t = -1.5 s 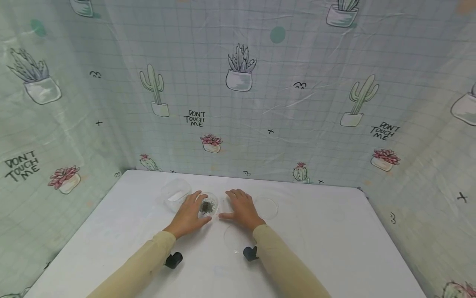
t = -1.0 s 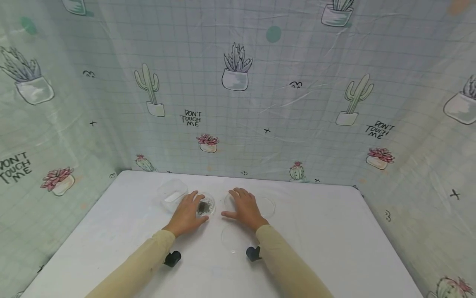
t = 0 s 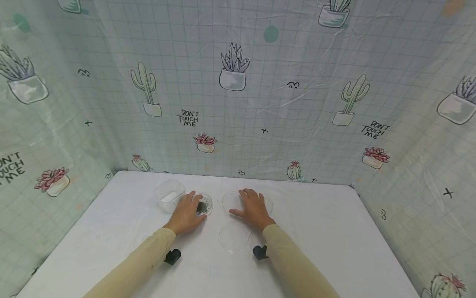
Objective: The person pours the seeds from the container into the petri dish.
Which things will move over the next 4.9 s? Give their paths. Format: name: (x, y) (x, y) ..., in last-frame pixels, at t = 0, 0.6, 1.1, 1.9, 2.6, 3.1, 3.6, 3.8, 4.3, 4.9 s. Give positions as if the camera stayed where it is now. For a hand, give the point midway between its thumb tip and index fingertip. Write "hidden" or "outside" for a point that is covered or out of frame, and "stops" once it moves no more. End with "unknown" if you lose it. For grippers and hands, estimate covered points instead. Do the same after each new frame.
left hand: (201, 207) (202, 206) (202, 205) (202, 205) (202, 202) (197, 199) (191, 197) (188, 197) (184, 197) (179, 195)

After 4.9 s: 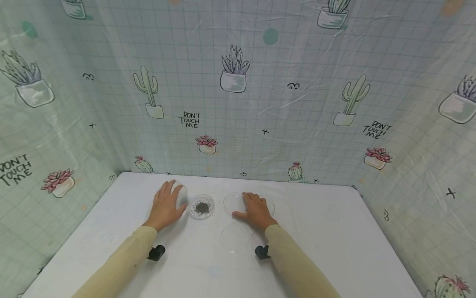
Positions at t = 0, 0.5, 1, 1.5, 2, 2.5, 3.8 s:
clear plastic seed container: (173, 195) (173, 195) (173, 195) (173, 195) (173, 195) (173, 193) (181, 187)
left hand: (181, 196) (177, 194) (171, 193) (167, 194) (164, 196) (164, 197) (173, 189)

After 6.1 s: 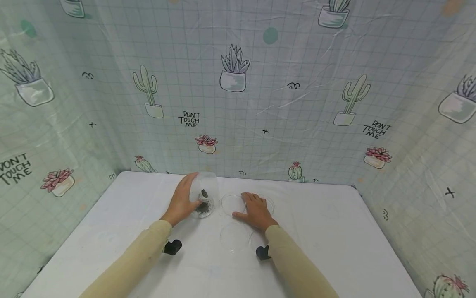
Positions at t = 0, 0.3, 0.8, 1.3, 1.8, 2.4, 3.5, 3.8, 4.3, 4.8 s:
clear plastic seed container: (204, 188) (207, 189) (211, 192) (214, 193) (217, 194) (220, 196) (226, 198) (227, 198) stops
left hand: (198, 188) (200, 188) (205, 188) (209, 188) (212, 190) (215, 190) (220, 191) (222, 192) stops

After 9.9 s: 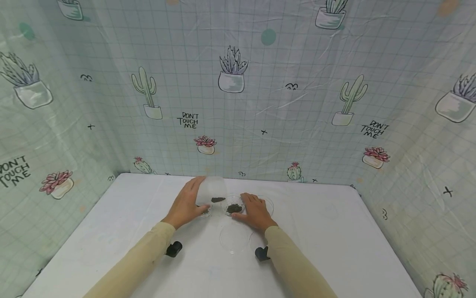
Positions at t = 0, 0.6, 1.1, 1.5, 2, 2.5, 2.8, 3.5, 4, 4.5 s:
clear plastic seed container: (212, 192) (206, 190) (201, 189) (197, 189) (192, 188) (186, 187) (183, 188) (177, 191) (175, 193) (174, 198)
left hand: (205, 192) (199, 191) (195, 191) (192, 190) (187, 190) (180, 189) (176, 190) (170, 191) (167, 194) (167, 198)

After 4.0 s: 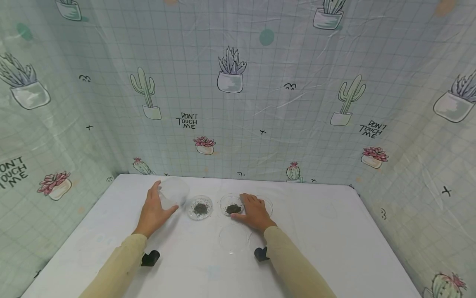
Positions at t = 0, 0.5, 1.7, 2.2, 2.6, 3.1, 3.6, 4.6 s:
left hand: (165, 195) (166, 198) (168, 196) (177, 198) (183, 201) (189, 201) (196, 203) (207, 211)

